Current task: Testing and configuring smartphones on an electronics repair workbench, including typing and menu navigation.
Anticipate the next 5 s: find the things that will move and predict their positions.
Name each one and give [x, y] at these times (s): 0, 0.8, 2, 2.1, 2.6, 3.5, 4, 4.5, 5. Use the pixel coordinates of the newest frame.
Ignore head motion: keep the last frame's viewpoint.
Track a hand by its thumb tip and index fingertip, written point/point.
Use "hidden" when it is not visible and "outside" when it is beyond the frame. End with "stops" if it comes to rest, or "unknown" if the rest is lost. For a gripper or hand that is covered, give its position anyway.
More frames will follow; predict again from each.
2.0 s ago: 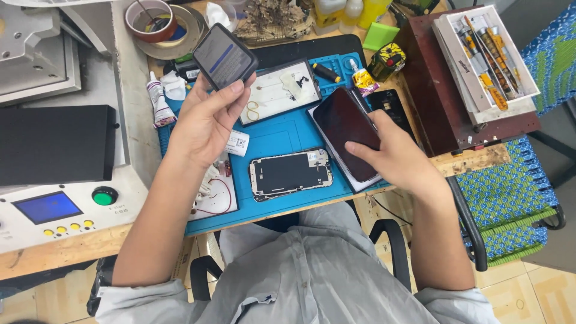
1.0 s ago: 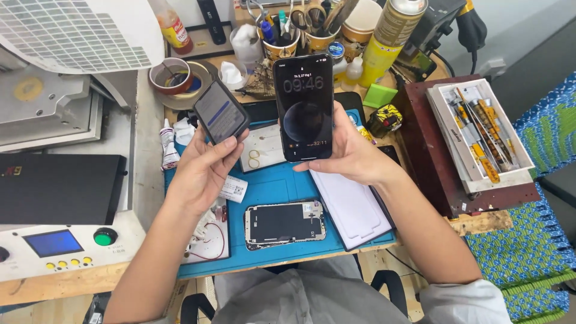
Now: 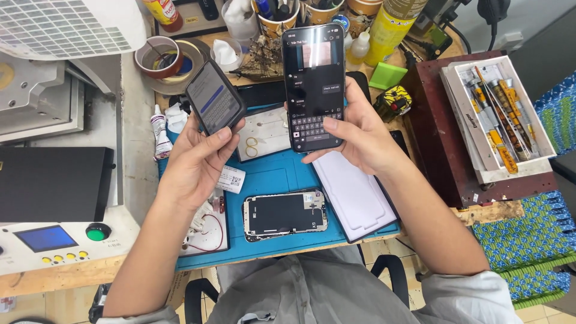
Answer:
large black smartphone with dark screen: [314, 87] [353, 107] [329, 106] [329, 107] [330, 111] [332, 109] [327, 99] [323, 113] [327, 106]
right hand: [325, 123]/[321, 80] [372, 69]/[359, 73] [351, 84]/[332, 75] [348, 87]/[334, 78] [333, 106]/[330, 78] [344, 92]/[335, 73] [362, 81]/[325, 74] [377, 115]/[332, 70] [344, 135]/[340, 66]

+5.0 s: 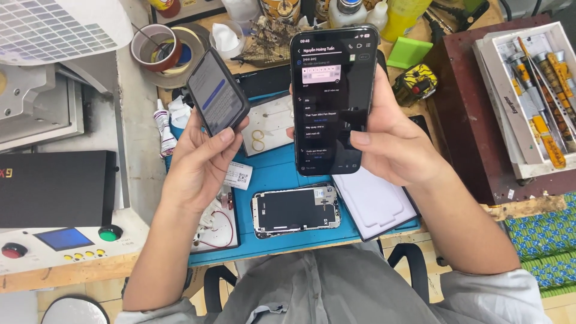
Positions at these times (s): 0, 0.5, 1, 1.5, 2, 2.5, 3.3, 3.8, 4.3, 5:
left hand: [229, 135]/[213, 94] [229, 136]/[212, 93] [230, 136]/[213, 93] [230, 136]/[213, 94] [230, 136]/[214, 94] [231, 137]/[213, 93] [243, 146]/[217, 91] stops
right hand: [352, 137]/[348, 53] [352, 139]/[348, 51] [354, 140]/[350, 52] [352, 138]/[347, 55] [354, 136]/[349, 52] [356, 134]/[348, 51] [359, 122]/[342, 51] [356, 124]/[340, 56] stops

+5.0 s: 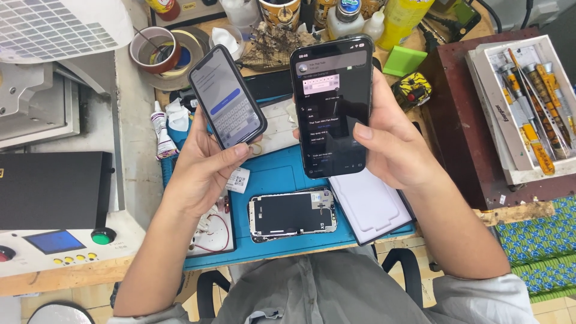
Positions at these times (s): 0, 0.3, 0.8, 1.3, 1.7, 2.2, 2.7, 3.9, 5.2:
smartphone in dark case with light screen: [227, 98] [228, 99] [227, 99] [231, 102] [233, 107] [237, 106] [240, 108] [270, 137] [271, 139]
large black smartphone with dark screen: [332, 107] [333, 107] [339, 105] [346, 162] [352, 169] [357, 168] [367, 178] [335, 204] [335, 204]
left hand: [243, 149]/[217, 93] [244, 150]/[217, 93] [252, 156]/[213, 91] [258, 168]/[201, 94] [258, 174]/[202, 96] [263, 173]/[208, 96] [261, 175]/[209, 97] [281, 199]/[244, 116] [284, 200]/[244, 120]
right hand: [355, 131]/[341, 61] [356, 131]/[341, 62] [364, 106]/[346, 59] [335, 118]/[325, 97] [334, 128]/[330, 125] [338, 129]/[341, 122] [349, 127]/[356, 135] [288, 147]/[286, 63] [288, 147]/[284, 66]

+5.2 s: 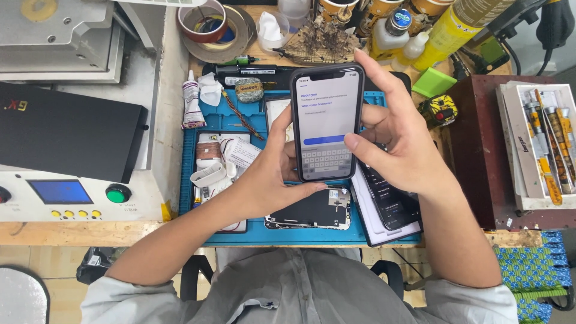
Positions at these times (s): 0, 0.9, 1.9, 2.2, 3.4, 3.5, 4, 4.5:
smartphone in dark case with light screen: [327, 123] [327, 123] [337, 134] [339, 135] [317, 111] stops
left hand: [323, 186]/[299, 101] [323, 185]/[299, 101] [326, 190]/[307, 108] [325, 191]/[310, 110] [319, 179]/[286, 93] stops
right hand: [346, 133]/[363, 54] [348, 132]/[362, 56] [360, 118]/[375, 85] [360, 115]/[377, 88] [321, 155]/[350, 71] [318, 156]/[349, 73] [317, 156]/[348, 74] [339, 147]/[352, 74]

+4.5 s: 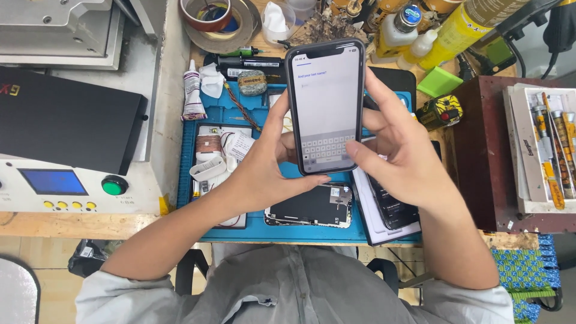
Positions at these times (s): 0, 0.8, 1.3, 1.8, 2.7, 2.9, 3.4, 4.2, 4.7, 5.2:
smartphone in dark case with light screen: [327, 107] [329, 111] [334, 116] [336, 116] [335, 116] [335, 116] [335, 116] [344, 130] [347, 132] [326, 108]
left hand: [326, 179]/[294, 86] [325, 179]/[300, 88] [326, 182]/[303, 91] [326, 182]/[302, 90] [326, 184]/[302, 90] [327, 184]/[303, 92] [327, 184]/[303, 92] [327, 188]/[313, 102] [327, 189]/[315, 103] [325, 181]/[296, 87]
right hand: [347, 145]/[364, 70] [364, 135]/[368, 75] [352, 133]/[365, 86] [358, 132]/[365, 84] [358, 131]/[365, 85] [358, 131]/[366, 86] [358, 131]/[366, 87] [370, 119]/[376, 88] [371, 115]/[376, 92] [341, 146]/[363, 73]

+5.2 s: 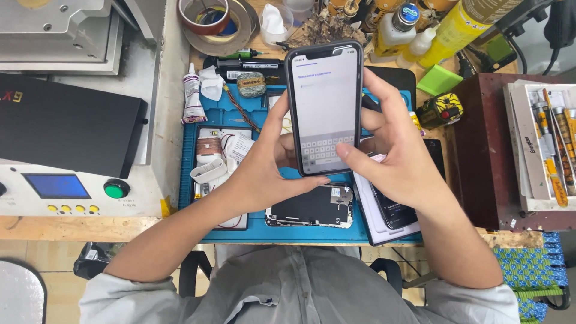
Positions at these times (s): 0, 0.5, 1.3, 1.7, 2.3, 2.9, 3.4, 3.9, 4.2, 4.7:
right hand: [341, 146]/[362, 72] [327, 146]/[360, 74] [337, 141]/[360, 71] [330, 147]/[358, 74] [332, 141]/[357, 72] [339, 149]/[356, 67] [353, 133]/[363, 83] stops

